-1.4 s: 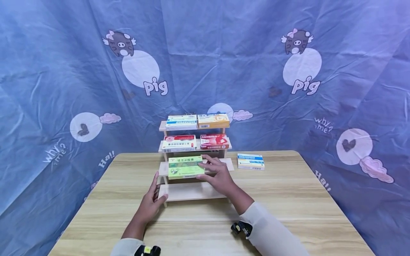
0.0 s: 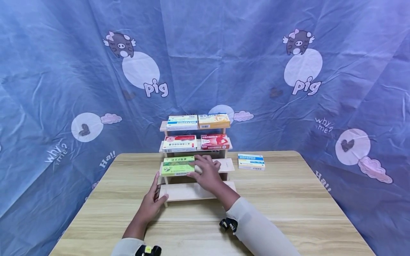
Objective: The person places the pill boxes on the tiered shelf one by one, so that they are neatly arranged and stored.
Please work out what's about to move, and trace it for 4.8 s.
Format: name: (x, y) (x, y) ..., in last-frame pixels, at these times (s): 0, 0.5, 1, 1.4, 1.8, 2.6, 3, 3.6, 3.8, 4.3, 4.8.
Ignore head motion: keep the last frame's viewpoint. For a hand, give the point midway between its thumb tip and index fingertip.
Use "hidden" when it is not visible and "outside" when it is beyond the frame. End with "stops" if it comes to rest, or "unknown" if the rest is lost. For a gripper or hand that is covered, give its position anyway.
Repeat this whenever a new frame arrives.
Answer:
right hand: (193, 169) (192, 169) (192, 169) (193, 169) (198, 172) (216, 174) (233, 169) (248, 161) (249, 160) (254, 159) (260, 160)

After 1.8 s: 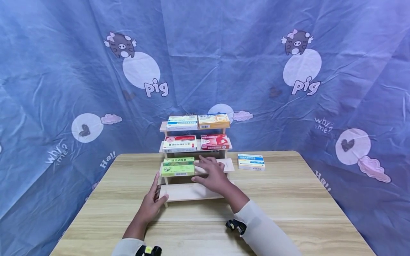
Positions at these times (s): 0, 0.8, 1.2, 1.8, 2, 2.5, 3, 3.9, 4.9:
right hand: (198, 172) (216, 174) (232, 169) (247, 161) (249, 160) (254, 159) (260, 159) (264, 162) (267, 163)

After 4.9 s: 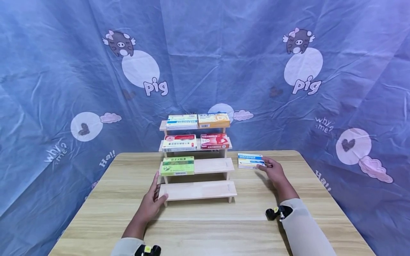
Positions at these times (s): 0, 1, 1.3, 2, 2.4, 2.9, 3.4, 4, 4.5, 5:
blue and white pill box: (251, 161) (251, 161) (251, 161) (251, 161) (251, 161) (251, 161) (252, 161) (254, 155) (257, 150) (257, 145)
right hand: (267, 163) (268, 163) (269, 164) (267, 165) (267, 166) (267, 166) (269, 165) (271, 160) (273, 158) (275, 153)

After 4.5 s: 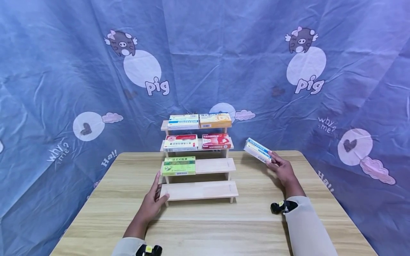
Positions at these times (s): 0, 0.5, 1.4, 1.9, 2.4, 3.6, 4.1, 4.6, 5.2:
blue and white pill box: (258, 151) (259, 145) (260, 137) (252, 139) (241, 143) (225, 157) (225, 160) (220, 162) (218, 163)
right hand: (275, 158) (277, 153) (277, 147) (268, 147) (259, 152) (245, 164) (245, 165) (239, 166) (237, 167)

